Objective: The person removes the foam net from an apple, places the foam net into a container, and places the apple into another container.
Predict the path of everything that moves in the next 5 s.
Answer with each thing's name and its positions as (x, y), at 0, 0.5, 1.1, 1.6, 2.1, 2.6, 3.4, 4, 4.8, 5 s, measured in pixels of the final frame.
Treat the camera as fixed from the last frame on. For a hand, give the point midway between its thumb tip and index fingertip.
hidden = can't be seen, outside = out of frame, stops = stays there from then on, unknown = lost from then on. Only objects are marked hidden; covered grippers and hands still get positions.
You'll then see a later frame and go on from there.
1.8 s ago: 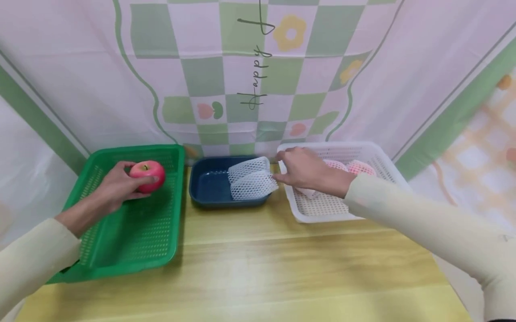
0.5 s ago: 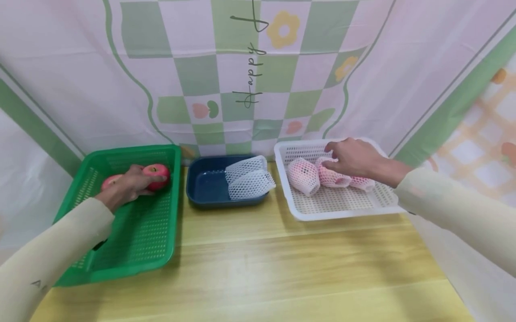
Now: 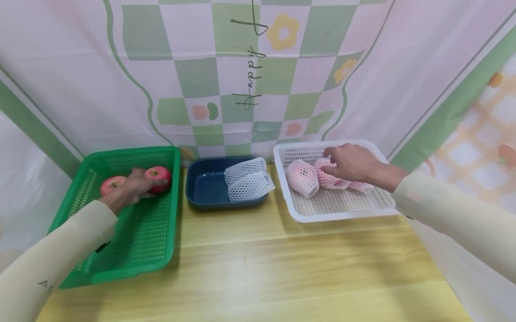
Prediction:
red-yellow apple: (302, 176) (302, 176) (302, 176) (302, 176) (302, 176) (301, 175) (301, 175) (299, 166) (296, 169) (291, 178)
white foam net: (303, 178) (303, 178) (303, 178) (303, 178) (303, 178) (296, 177) (297, 178) (296, 169) (291, 170) (284, 179)
left hand: (164, 176) (163, 173) (163, 166) (164, 162) (171, 166) (174, 169) (174, 165) (174, 165) (191, 171) (200, 178)
right hand: (334, 164) (331, 166) (325, 172) (319, 175) (314, 180) (311, 183) (310, 183) (310, 169) (306, 172) (302, 180)

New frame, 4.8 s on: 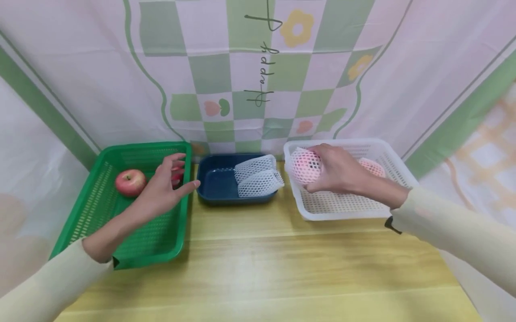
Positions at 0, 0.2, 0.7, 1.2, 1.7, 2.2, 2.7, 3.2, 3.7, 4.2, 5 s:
red-yellow apple: (307, 167) (301, 177) (283, 202) (271, 226) (263, 243) stops
white foam net: (306, 167) (298, 177) (279, 202) (269, 226) (261, 243) (261, 246) (262, 246) (263, 245) (263, 244) (262, 245) (261, 248)
left hand: (202, 167) (211, 174) (235, 209) (248, 229) (251, 242) (250, 243) (250, 243) (251, 242) (251, 241) (254, 242) (258, 246)
right hand: (317, 170) (313, 179) (294, 204) (282, 228) (275, 244) (274, 246) (274, 245) (278, 244) (275, 247) stops

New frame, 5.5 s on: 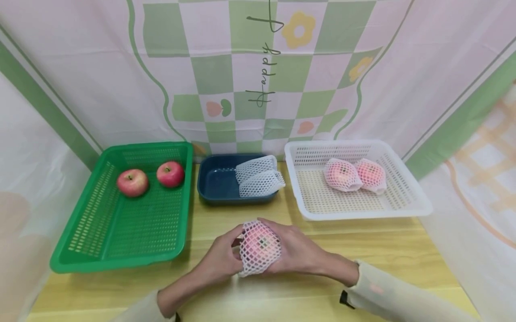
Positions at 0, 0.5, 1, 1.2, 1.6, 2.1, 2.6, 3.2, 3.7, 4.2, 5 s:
red-yellow apple: (261, 246) (257, 246) (255, 246) (253, 245) (249, 245) (247, 244) (245, 242) (239, 242) (222, 241) (192, 223) (147, 192)
white foam net: (260, 247) (257, 248) (257, 247) (258, 246) (258, 245) (259, 244) (264, 242) (273, 224) (269, 195) (253, 168) (233, 168)
left hand: (262, 245) (255, 245) (259, 243) (262, 243) (258, 241) (254, 242) (259, 240) (255, 239) (240, 239) (209, 220) (162, 186)
right hand: (268, 246) (265, 246) (266, 245) (267, 244) (268, 242) (270, 241) (282, 245) (293, 227) (292, 199) (279, 167) (255, 161)

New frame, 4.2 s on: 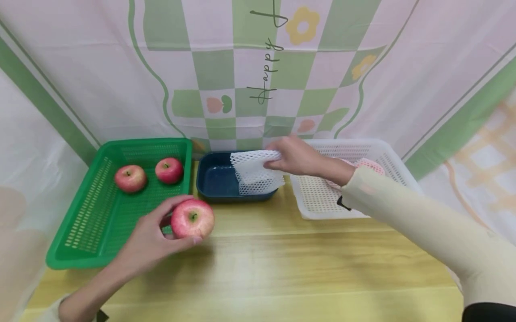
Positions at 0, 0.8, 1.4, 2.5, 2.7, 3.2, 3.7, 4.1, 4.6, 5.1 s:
red-yellow apple: (192, 221) (148, 185) (134, 192) (127, 199) (124, 199) (124, 201) (125, 202) (127, 206) stops
white foam net: (254, 165) (233, 165) (239, 168) (243, 165) stops
left hand: (208, 218) (161, 182) (147, 185) (141, 194) (142, 198) (137, 202) (134, 199) (133, 181) (147, 167) (161, 169)
right hand: (280, 165) (255, 159) (255, 163) (266, 152) (273, 149) (300, 140) (325, 142) (345, 147) (360, 158) (355, 168)

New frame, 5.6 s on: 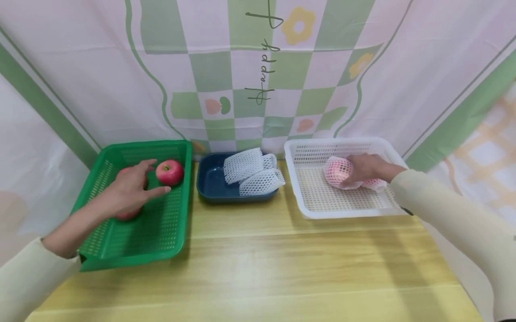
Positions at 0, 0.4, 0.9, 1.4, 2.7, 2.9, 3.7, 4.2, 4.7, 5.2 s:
red-yellow apple: (340, 172) (339, 172) (333, 170) (335, 167) (312, 174) (305, 180) (278, 221) (265, 242) stops
white foam net: (340, 173) (339, 172) (333, 171) (335, 168) (310, 174) (302, 180) (275, 221) (263, 242) stops
left hand: (173, 174) (176, 175) (176, 175) (180, 175) (216, 194) (221, 198) (244, 223) (253, 240) (251, 238) (249, 235)
right hand: (354, 174) (348, 172) (344, 171) (346, 171) (324, 177) (317, 183) (288, 222) (278, 241) stops

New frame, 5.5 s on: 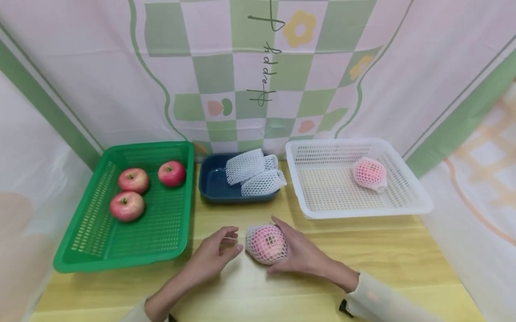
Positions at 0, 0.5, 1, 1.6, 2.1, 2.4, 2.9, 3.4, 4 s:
red-yellow apple: (268, 243) (268, 244) (266, 246) (264, 248) (262, 249) (258, 251) (254, 253) (245, 250) (239, 247)
white foam net: (266, 243) (265, 244) (263, 246) (263, 248) (263, 249) (261, 252) (261, 253) (259, 248) (264, 231)
left hand: (252, 237) (254, 238) (255, 240) (259, 243) (266, 248) (266, 250) (263, 251) (256, 247) (255, 243)
right hand: (281, 242) (275, 246) (273, 248) (271, 250) (267, 252) (263, 253) (263, 253) (274, 251) (288, 229)

